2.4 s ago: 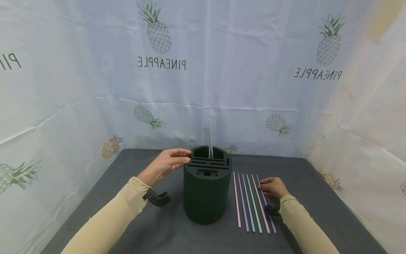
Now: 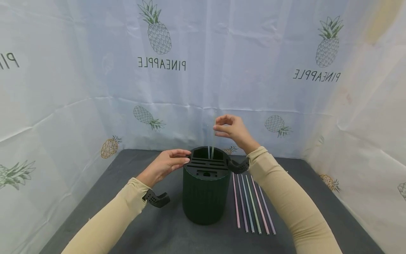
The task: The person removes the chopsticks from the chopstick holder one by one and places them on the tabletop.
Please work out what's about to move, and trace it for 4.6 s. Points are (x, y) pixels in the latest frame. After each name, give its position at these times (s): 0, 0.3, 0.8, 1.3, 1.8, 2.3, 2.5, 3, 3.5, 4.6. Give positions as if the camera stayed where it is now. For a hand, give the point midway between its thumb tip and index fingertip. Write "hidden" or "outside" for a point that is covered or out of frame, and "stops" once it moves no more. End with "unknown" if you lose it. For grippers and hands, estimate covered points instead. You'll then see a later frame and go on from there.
pale green chopstick: (213, 143) (227, 127) (266, 135) (275, 178) (275, 197) (272, 202) (272, 202) (269, 201) (272, 206) (272, 206)
right hand: (215, 125) (235, 104) (276, 113) (277, 155) (272, 176) (266, 185) (266, 185) (265, 187) (265, 185) (228, 118)

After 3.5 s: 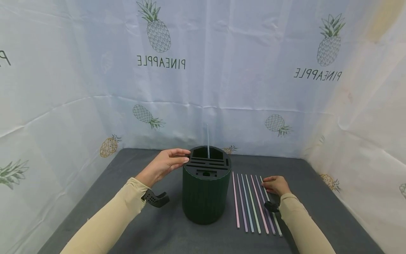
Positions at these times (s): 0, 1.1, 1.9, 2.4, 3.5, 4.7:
light blue chopstick: (208, 147) (208, 147) (208, 147) (210, 143) (278, 170) (279, 206)
right hand: (265, 185) (228, 117) (206, 130) (212, 121) (288, 140) (271, 182)

